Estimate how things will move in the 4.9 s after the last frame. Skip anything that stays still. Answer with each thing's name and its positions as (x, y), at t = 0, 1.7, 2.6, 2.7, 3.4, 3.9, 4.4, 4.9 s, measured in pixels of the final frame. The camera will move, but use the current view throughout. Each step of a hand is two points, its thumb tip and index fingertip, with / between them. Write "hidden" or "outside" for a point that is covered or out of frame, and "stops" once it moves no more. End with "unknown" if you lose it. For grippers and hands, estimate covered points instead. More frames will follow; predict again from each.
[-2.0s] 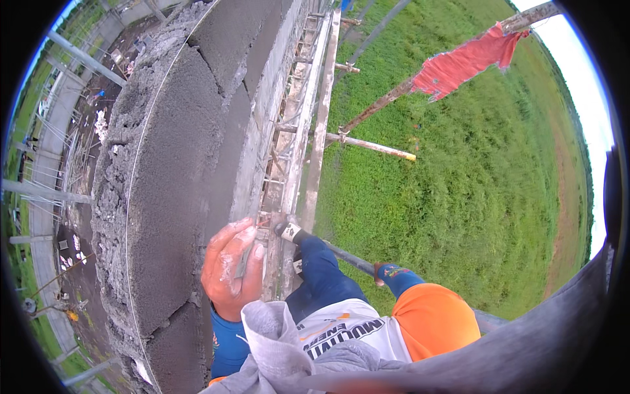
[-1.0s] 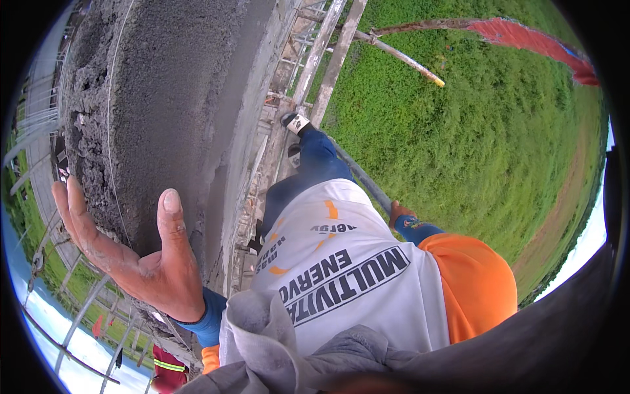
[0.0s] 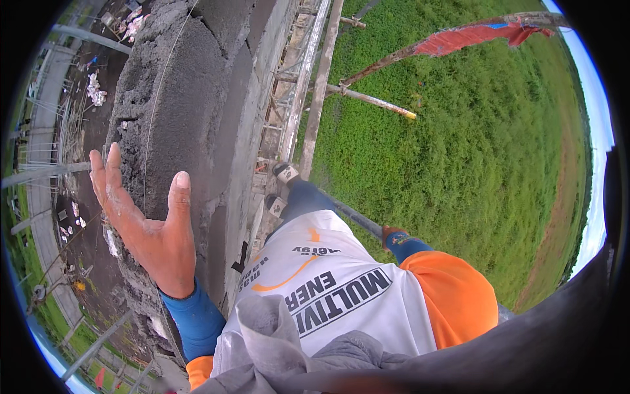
left hand: (179, 173)/(118, 143) outside outside outside outside outside outside outside
right hand: (389, 246)/(388, 233) (381, 243)/(385, 233) (377, 240)/(379, 239) (378, 238)/(379, 239) (456, 60)/(474, 74) (481, 32)/(494, 41) (483, 38)/(489, 43) (483, 39)/(492, 45)

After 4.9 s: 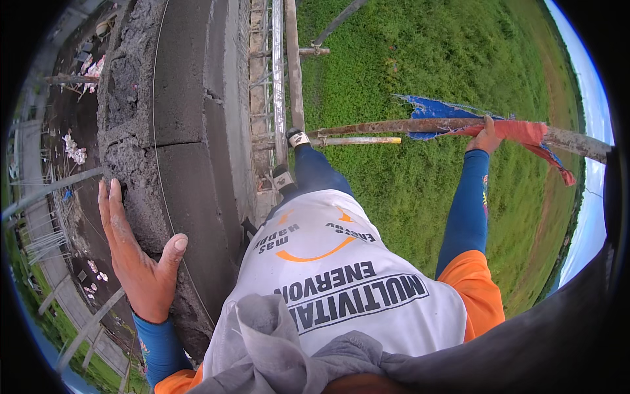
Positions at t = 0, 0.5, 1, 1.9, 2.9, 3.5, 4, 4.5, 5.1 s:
left hand: (191, 235)/(113, 182) (197, 241)/(113, 182) (177, 241)/(108, 183) (179, 253)/(102, 189) (79, 202)/(78, 186) (83, 195)/(79, 185) (76, 220)/(66, 204) (89, 197)/(90, 175) (85, 195)/(84, 177)

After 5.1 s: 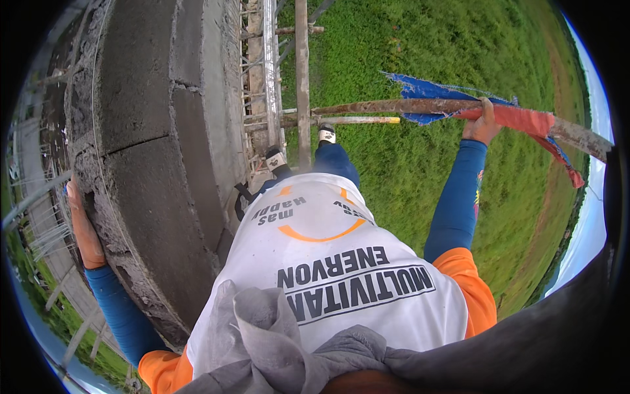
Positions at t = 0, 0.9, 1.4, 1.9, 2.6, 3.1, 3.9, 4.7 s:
left hand: (69, 199)/(69, 180) (85, 197)/(81, 185) (88, 207)/(82, 203) (89, 203)/(83, 202) (95, 226)/(87, 219) (92, 223)/(89, 213) (51, 79)/(47, 74) (84, 27)/(72, 26)
right hand: (485, 100)/(493, 100) (398, 142)/(402, 132) (418, 115)/(416, 101) (418, 114)/(416, 103) (416, 118)/(413, 108) (411, 111)/(410, 105) (406, 113)/(407, 109) (395, 123)/(397, 118)

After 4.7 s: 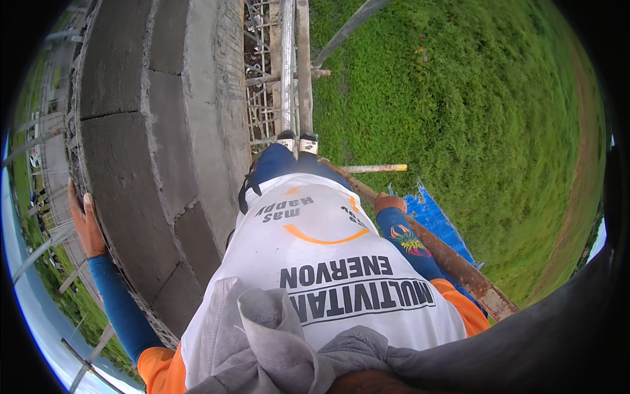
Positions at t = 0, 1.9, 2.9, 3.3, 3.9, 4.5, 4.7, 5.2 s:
left hand: (84, 195)/(70, 179) (98, 296)/(89, 270) (153, 341)/(146, 334) outside outside/(424, 389) (410, 392)/(416, 390) outside outside
right hand: (381, 208)/(386, 199) (398, 204)/(398, 188) (256, 207)/(252, 203) (252, 233)/(250, 230) (248, 266)/(250, 265) (258, 290)/(258, 289) (266, 304)/(265, 303) (289, 331)/(288, 328)

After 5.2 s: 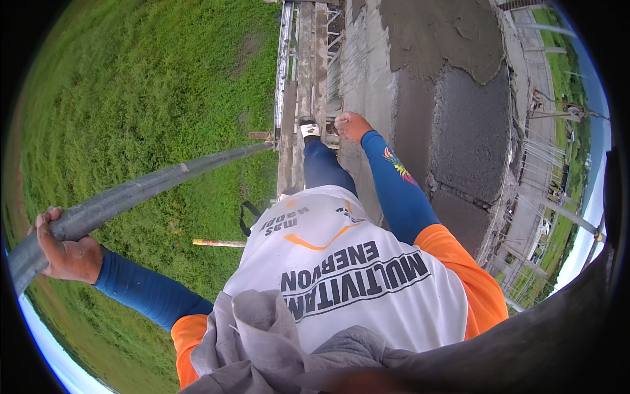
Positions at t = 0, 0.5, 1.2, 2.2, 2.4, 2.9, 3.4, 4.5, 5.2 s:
left hand: (44, 219)/(42, 215) (53, 239)/(48, 245) (86, 167)/(81, 202) unknown
right hand: (336, 125)/(335, 124) (333, 76)/(335, 74) (331, 23)/(332, 23) outside outside outside outside unknown

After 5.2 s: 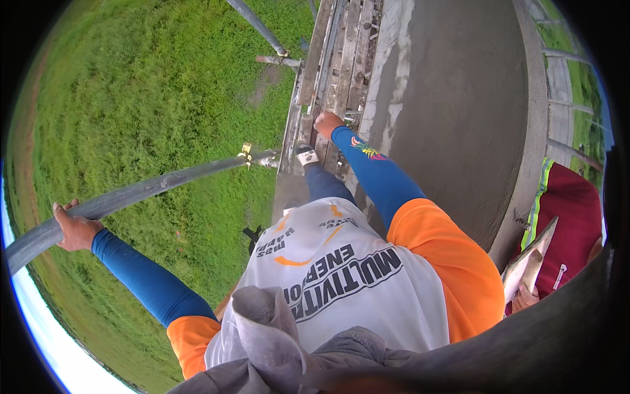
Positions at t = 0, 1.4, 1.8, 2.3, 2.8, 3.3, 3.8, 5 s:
left hand: (55, 200)/(55, 214) (84, 164)/(77, 192) (244, 97)/(236, 108) (258, 50)/(251, 58) unknown
right hand: (316, 125)/(318, 124) outside (383, 20)/(389, 22) outside outside outside outside outside

